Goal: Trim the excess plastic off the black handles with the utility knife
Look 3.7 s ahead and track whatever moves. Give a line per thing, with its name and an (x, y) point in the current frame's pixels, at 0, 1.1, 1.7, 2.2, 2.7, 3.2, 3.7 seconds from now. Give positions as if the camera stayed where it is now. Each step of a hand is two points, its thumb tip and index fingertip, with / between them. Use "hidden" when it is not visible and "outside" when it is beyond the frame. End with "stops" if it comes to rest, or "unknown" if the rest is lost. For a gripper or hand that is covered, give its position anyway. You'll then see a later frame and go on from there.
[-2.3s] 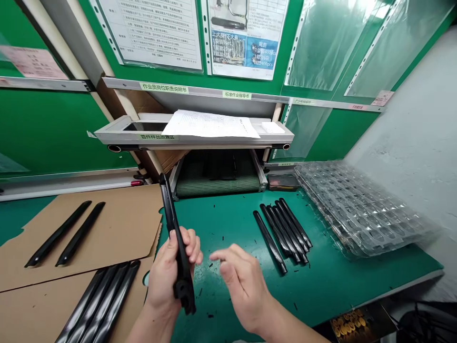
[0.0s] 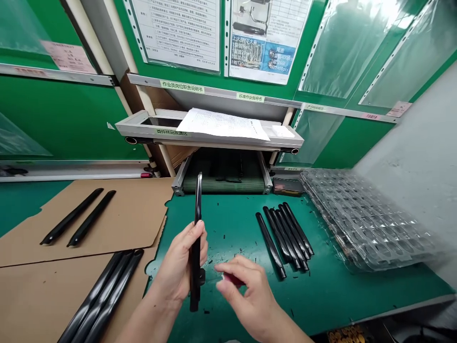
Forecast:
pink-handled utility knife: (227, 277) (212, 269) (227, 265) (233, 257) (234, 258) (255, 194) (235, 239)
black plastic handle: (196, 243) (132, 284) (193, 257) (194, 258) (199, 249) (204, 250) (210, 251)
left hand: (208, 221)/(198, 239) (135, 266)/(146, 268) (199, 225)/(201, 236) (202, 225)/(204, 237) (201, 230)/(206, 235) unknown
right hand: (221, 280)/(213, 272) (195, 269)/(196, 262) (187, 316)/(213, 274) (211, 259)/(213, 257) (215, 259)/(214, 252) (242, 188)/(239, 183) (215, 263)/(221, 241)

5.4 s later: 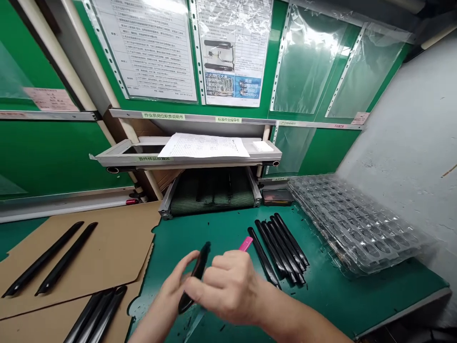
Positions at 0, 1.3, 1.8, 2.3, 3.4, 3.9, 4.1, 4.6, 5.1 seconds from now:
pink-handled utility knife: (225, 272) (210, 281) (203, 289) (209, 291) (204, 242) (219, 235) (220, 241) (205, 322) outside
black plastic handle: (195, 276) (76, 265) (156, 275) (161, 278) hidden hidden hidden (132, 295) (111, 323)
left hand: (202, 265)/(203, 252) (85, 279)/(127, 253) (160, 246)/(169, 248) (160, 253)/(168, 254) unknown
right hand: (195, 286)/(189, 292) (186, 309)/(196, 308) outside/(194, 312) outside/(196, 317) (184, 246)/(181, 242) (212, 230)/(203, 223) (213, 235)/(202, 236) (178, 331)/outside outside

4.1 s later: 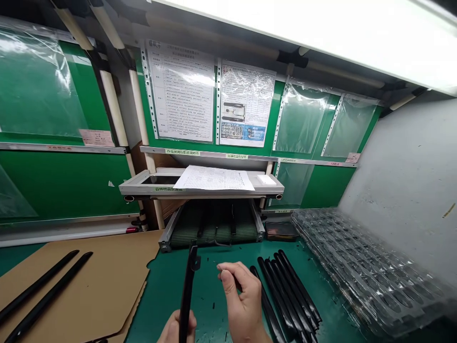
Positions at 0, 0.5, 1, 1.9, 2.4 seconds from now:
pink-handled utility knife: (232, 279) outside outside outside (142, 329)
black plastic handle: hidden (137, 341) outside outside outside
right hand: (226, 272)/(214, 273) outside outside outside (115, 326)/outside

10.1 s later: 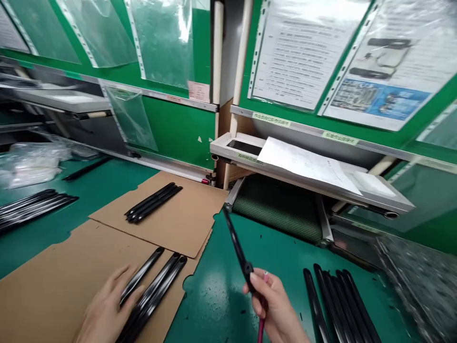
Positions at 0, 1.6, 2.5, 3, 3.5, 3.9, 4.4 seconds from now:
pink-handled utility knife: (262, 319) outside outside outside outside outside outside
black plastic handle: (241, 255) hidden hidden hidden hidden (255, 318) (221, 298)
black plastic handle: (134, 284) hidden (133, 342) stops
right hand: (250, 272)/(245, 276) outside outside (277, 342)/(265, 301) outside/(274, 298) outside outside

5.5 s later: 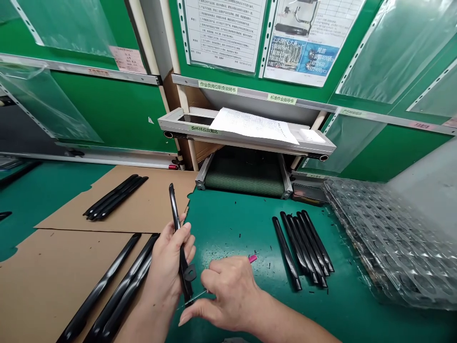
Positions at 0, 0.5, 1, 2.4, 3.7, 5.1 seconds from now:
pink-handled utility knife: (220, 280) (219, 280) (218, 272) (222, 274) (230, 284) (223, 281)
black plastic handle: (181, 246) (178, 245) (185, 247) (166, 241) (183, 244) (197, 249)
left hand: (197, 221)/(189, 216) (188, 222)/(187, 216) (197, 225)/(199, 221) (166, 224)/(178, 237) (188, 223)/(194, 227) (207, 220)/(205, 231)
right hand: (174, 328)/(214, 296) (178, 328)/(218, 296) outside/(213, 285) (211, 278)/(207, 272) (207, 296)/(220, 315) (212, 286)/(218, 283)

